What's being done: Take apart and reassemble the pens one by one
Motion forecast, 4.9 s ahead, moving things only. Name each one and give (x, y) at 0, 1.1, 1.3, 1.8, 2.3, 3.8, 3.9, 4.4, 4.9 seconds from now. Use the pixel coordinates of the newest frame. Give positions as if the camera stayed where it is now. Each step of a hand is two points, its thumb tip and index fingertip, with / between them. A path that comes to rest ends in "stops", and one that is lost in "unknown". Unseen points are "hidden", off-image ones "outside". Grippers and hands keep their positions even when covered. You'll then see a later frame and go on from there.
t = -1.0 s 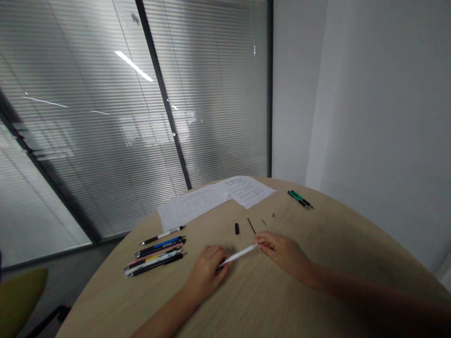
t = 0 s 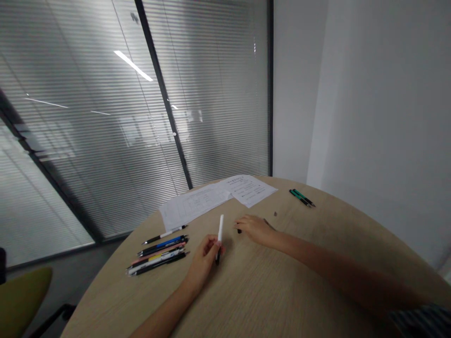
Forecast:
white pen barrel: (221, 234) (241, 256) (240, 256) (242, 259) (239, 263) (230, 248) stops
black pen grip: (239, 229) (262, 244) (262, 244) (262, 248) (251, 260) hidden hidden hidden hidden
thin ink refill: (254, 225) (254, 225) (254, 225) (254, 225) (254, 225) (256, 233) (260, 232) (266, 240) (267, 238)
left hand: (221, 241)/(221, 246) (230, 266)/(233, 265) (231, 265)/(233, 266) (233, 266)/(235, 268) (233, 268)/(235, 268) (228, 253)/(229, 254) stops
right hand: (245, 229)/(234, 230) (263, 241)/(267, 242) (263, 245)/(266, 243) (263, 250)/(263, 248) (250, 259)/(255, 257) (259, 239)/(258, 238) (265, 238)/(264, 239) (278, 245)/(273, 244) (280, 241)/(274, 242)

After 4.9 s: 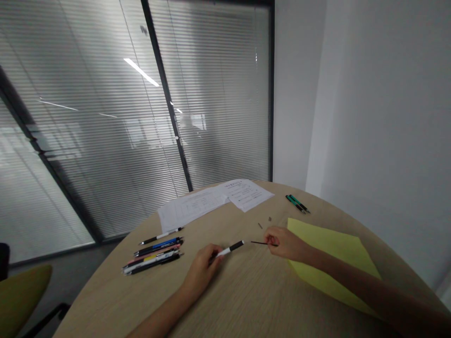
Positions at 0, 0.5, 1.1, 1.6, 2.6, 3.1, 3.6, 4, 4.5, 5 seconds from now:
white pen barrel: (225, 252) (231, 259) (227, 251) (227, 251) (228, 255) (231, 258) (231, 259) (234, 263) (233, 260) (228, 254)
thin ink refill: (260, 243) (259, 248) (255, 233) (248, 237) hidden hidden hidden hidden hidden hidden
small pen spring: (260, 225) (260, 225) hidden hidden (261, 240) (258, 248) (258, 249) (258, 256) hidden hidden
left hand: (221, 257)/(223, 256) (227, 263)/(228, 263) (223, 256)/(224, 259) (223, 255)/(225, 257) (225, 260)/(226, 258) (225, 264)/(228, 263) (226, 264)/(228, 263) (227, 268)/(230, 266) (229, 266)/(233, 263) (225, 259)/(227, 259)
right hand: (273, 247)/(267, 247) (266, 247)/(262, 251) (263, 223)/(265, 230) (254, 222)/(251, 229) (266, 243)/(265, 244) (264, 250)/(262, 252) (264, 250)/(263, 253) (260, 257)/(258, 259) (264, 252)/(256, 241) (274, 220)/(269, 219)

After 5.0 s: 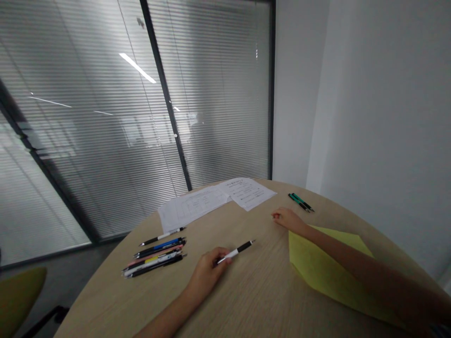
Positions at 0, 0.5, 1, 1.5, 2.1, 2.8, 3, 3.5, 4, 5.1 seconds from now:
white pen barrel: (233, 253) (236, 258) (238, 262) (240, 263) (242, 265) (242, 266) (243, 267) (244, 267) (245, 270) (246, 271)
metal pen tip cone: (273, 216) (270, 243) (264, 253) (263, 255) hidden hidden hidden hidden hidden hidden
left hand: (229, 259)/(231, 259) (230, 263)/(233, 262) (232, 268)/(235, 265) (232, 269)/(236, 266) (235, 270)/(239, 267) (236, 271)/(239, 269) (237, 272)/(240, 270) (238, 272)/(240, 271) (239, 275)/(242, 271) (240, 276)/(242, 274)
right hand: (276, 219)/(272, 218) (270, 242)/(268, 242) (265, 258)/(264, 255) (265, 259)/(264, 259) (267, 255)/(264, 257) (268, 266)/(264, 260) (268, 266)/(266, 266) (269, 269)/(264, 263) (270, 269)/(268, 269) (269, 266)/(271, 271)

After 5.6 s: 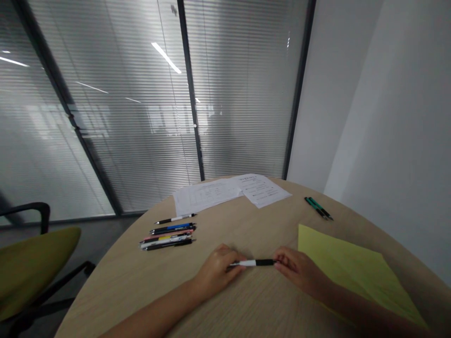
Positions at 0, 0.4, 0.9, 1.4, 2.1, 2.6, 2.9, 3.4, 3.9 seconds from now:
white pen barrel: (251, 263) (252, 264) (251, 264) (253, 255) (254, 255) (250, 268) (282, 231) (299, 235) (299, 237)
left hand: (244, 267)/(246, 265) (245, 268)/(247, 265) (245, 269)/(248, 266) (241, 263)/(243, 257) (242, 263)/(243, 260) (254, 271)/(250, 281) (243, 260)/(244, 260) (236, 263)/(235, 240) (237, 264)/(235, 240)
right hand: (276, 265)/(275, 265) (276, 260)/(279, 273) (276, 262)/(277, 270) (283, 248)/(287, 261) (283, 247)/(282, 255) (256, 270)/(247, 266) (275, 234)/(272, 237) (298, 202)/(304, 224) (300, 203)/(305, 225)

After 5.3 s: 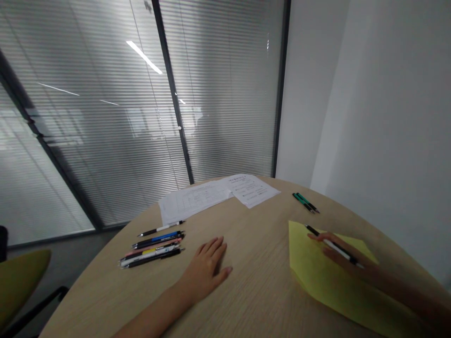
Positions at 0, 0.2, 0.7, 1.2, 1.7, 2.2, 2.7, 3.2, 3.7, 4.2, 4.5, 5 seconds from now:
white pen barrel: (334, 247) (315, 257) (275, 270) (271, 272) (273, 263) (273, 263) (292, 232) (270, 222) (269, 228) (270, 226) (267, 224) (269, 230)
yellow paper sheet: (338, 269) (327, 270) (288, 280) (281, 281) stops
left hand: (229, 270)/(227, 245) (229, 269)/(227, 245) (241, 286)/(237, 248) (250, 312)/(242, 256) (249, 311)/(241, 255) (250, 309)/(242, 256) (250, 310)/(243, 256) (250, 313)/(244, 258) (249, 313)/(243, 258) (250, 311)/(244, 259) stops
right hand: (325, 250)/(317, 241) (311, 267)/(302, 251) (273, 290)/(261, 271) (272, 292)/(260, 273) (271, 276)/(259, 260) (271, 275)/(258, 258) (276, 224)/(275, 229) (248, 223)/(254, 231) (249, 231)/(257, 237) (250, 227)/(252, 230) (257, 217)/(258, 234) (257, 221)/(254, 209)

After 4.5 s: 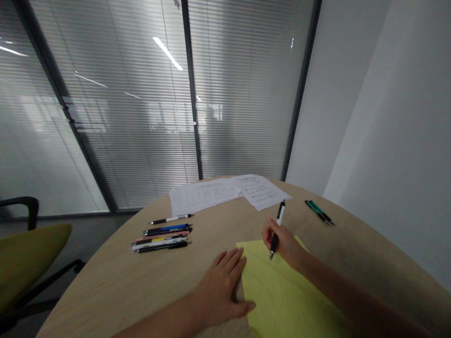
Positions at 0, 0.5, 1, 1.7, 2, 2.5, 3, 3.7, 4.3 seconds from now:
white pen barrel: (278, 228) (278, 235) (282, 228) (292, 229) (292, 229) (284, 214) (279, 231) (273, 241) (273, 241)
yellow paper sheet: (289, 286) (289, 286) (289, 286) (289, 286) (289, 286) (295, 288) (300, 290) stops
right hand: (267, 219)/(266, 237) (267, 224)/(264, 211) (278, 212)/(280, 216) (294, 199)/(302, 221) (296, 200)/(304, 221) (286, 200)/(277, 211) (258, 228)/(261, 232) (252, 242)/(258, 247) (254, 242)/(261, 248)

